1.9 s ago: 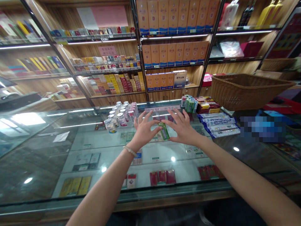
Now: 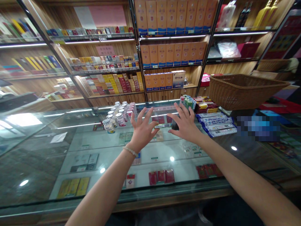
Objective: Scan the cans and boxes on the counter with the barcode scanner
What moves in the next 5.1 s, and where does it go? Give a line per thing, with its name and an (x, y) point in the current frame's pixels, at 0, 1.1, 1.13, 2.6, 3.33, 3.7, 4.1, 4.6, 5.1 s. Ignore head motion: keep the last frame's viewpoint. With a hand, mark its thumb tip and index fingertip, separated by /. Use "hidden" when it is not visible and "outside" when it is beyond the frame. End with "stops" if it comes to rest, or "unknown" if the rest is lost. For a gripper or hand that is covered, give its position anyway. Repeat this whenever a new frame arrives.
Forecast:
small green gum box: (161, 126) (160, 124) (160, 124) (157, 121) stops
black handheld barcode scanner: (176, 126) (179, 126) (179, 126) (178, 129) (181, 123) (181, 124) (181, 126) stops
left hand: (157, 130)/(157, 127) (156, 127)/(156, 126) (155, 127)/(155, 125) (152, 125)/(151, 123) stops
right hand: (169, 130)/(168, 116) (182, 132)/(183, 125) (182, 132)/(183, 125) (177, 136)/(181, 137) (179, 130)/(182, 123) (184, 131)/(184, 124) (183, 132)/(184, 126) (183, 132)/(184, 125) (178, 130)/(182, 114)

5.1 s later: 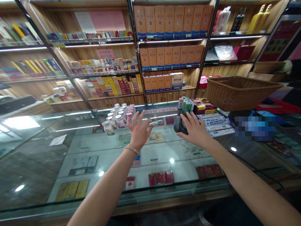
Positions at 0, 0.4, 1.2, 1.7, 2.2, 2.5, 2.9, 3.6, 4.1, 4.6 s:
small green gum box: (156, 122) (156, 122) (155, 125) (155, 121) (156, 124) (157, 128) (157, 129) (156, 130) (150, 132) (144, 133)
left hand: (151, 126)/(151, 124) (151, 126)/(151, 123) (152, 127)/(152, 124) (153, 124)/(151, 119) (153, 125)/(152, 123) (155, 128)/(154, 126) (155, 129)/(154, 128) (154, 129)/(153, 129) (147, 131)/(146, 131) (141, 133)/(141, 132)
right hand: (178, 131)/(181, 116) (176, 130)/(177, 115) (159, 125)/(157, 123) (160, 124)/(159, 121) (159, 124)/(159, 119) (160, 125)/(160, 122) (160, 125)/(160, 124) (159, 125)/(158, 124) (152, 128)/(152, 126) (146, 129)/(146, 128)

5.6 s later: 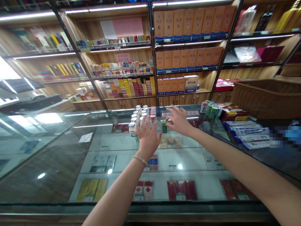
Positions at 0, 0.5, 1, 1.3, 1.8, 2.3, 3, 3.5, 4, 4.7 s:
small green gum box: (164, 126) (161, 118) (158, 114) (158, 112) (158, 112) stops
left hand: (160, 133)/(157, 123) (163, 137)/(160, 125) (165, 138)/(161, 127) unknown
right hand: (166, 123)/(167, 122) (162, 115)/(163, 114) (160, 112)/(160, 111) (160, 109)/(160, 109) (160, 109)/(159, 108) (160, 109)/(159, 108) (166, 113)/(165, 104) (197, 119)/(194, 110) (212, 122)/(209, 114) (213, 125)/(211, 117)

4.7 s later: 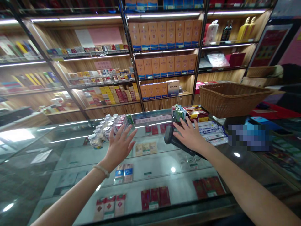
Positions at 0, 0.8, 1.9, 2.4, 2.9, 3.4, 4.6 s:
small green gum box: hidden hidden (177, 112) (163, 122) (156, 133) (155, 142) (155, 142)
left hand: (134, 140)/(137, 130) (174, 114)/(176, 108) (176, 112)/(177, 110) (160, 119)/(160, 119) (153, 130)/(153, 129) (152, 140)/(152, 137) (152, 140)/(152, 138)
right hand: (174, 132)/(174, 123) (177, 129)/(179, 122) (178, 128)/(180, 121) (178, 128)/(180, 121) (177, 127)/(178, 122) (176, 129)/(176, 123) (160, 141)/(157, 136)

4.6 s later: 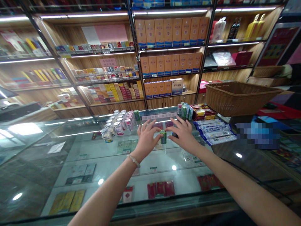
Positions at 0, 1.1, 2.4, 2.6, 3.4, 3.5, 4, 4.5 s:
small green gum box: (163, 137) (164, 132) (162, 134) (161, 133) (161, 133) (161, 133) (157, 131) (151, 127)
black handheld barcode scanner: (176, 134) (176, 134) (176, 134) (176, 134) (180, 133) (179, 133) (180, 124) (174, 132)
left hand: (161, 135)/(161, 133) (157, 132)/(158, 129) (159, 138)/(157, 135) (157, 137)/(155, 134) (157, 137)/(156, 134) (157, 137)/(156, 134) (155, 135)/(153, 133) (147, 131)/(147, 129)
right hand: (169, 136)/(165, 131) (168, 135)/(169, 135) (170, 141)/(171, 119) (174, 143)/(178, 119) (179, 140)/(183, 133) (180, 140)/(183, 134) (179, 131)/(182, 126) (169, 142)/(168, 133)

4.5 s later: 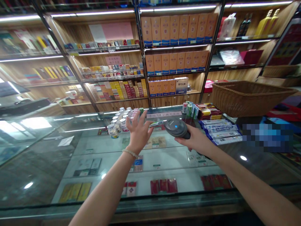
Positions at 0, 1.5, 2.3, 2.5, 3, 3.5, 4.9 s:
small green gum box: (156, 124) (154, 123) (157, 125) (157, 125) (157, 126) (158, 126) (164, 131)
left hand: (152, 127)/(152, 125) (151, 127)/(150, 124) (153, 128)/(152, 126) (153, 128)/(152, 126) (153, 129)/(153, 127) (154, 129)/(153, 127) (160, 133)/(160, 130)
right hand: (175, 139)/(173, 130) (177, 141)/(178, 135) (186, 134)/(187, 129) (185, 136)/(186, 131) (183, 137)/(185, 131) (177, 139)/(183, 130) (168, 132)/(168, 129)

